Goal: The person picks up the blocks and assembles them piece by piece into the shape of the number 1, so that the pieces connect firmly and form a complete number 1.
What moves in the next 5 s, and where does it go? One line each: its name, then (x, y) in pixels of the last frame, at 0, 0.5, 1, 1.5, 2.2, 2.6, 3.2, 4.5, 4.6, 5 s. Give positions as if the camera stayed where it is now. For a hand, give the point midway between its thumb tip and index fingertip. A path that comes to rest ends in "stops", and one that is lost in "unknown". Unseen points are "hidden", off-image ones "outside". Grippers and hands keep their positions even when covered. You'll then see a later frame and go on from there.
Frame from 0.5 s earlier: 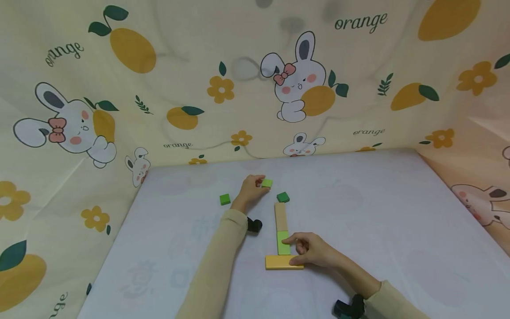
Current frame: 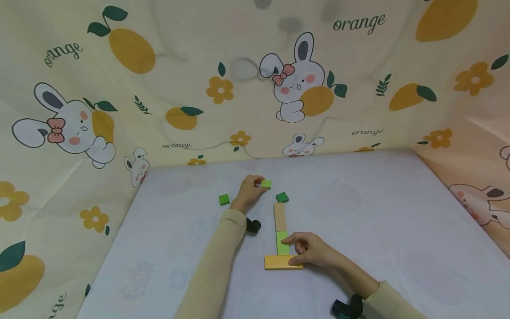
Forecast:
light green square block: (266, 183) (265, 185) (265, 186) (267, 190) (271, 195) (272, 197) stops
left hand: (270, 184) (269, 186) (268, 188) (271, 192) (275, 198) (275, 200) (275, 199) (259, 196) (257, 196) (246, 197)

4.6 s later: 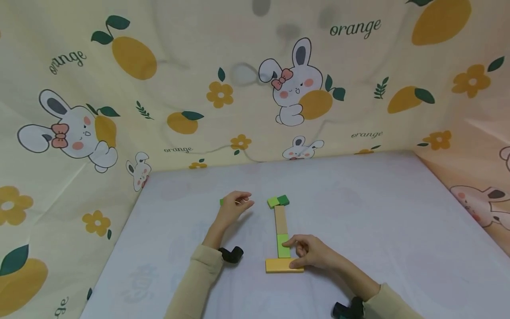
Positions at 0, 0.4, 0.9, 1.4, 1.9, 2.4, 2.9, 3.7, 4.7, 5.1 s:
medium green square block: (222, 202) (222, 202) (222, 202) (225, 202) (225, 202) (227, 204) (232, 203) (244, 204) (256, 203) (258, 203)
left hand: (257, 199) (246, 200) (234, 202) (229, 202) (229, 203) (231, 205) (238, 204) (249, 205) (261, 204) (264, 205)

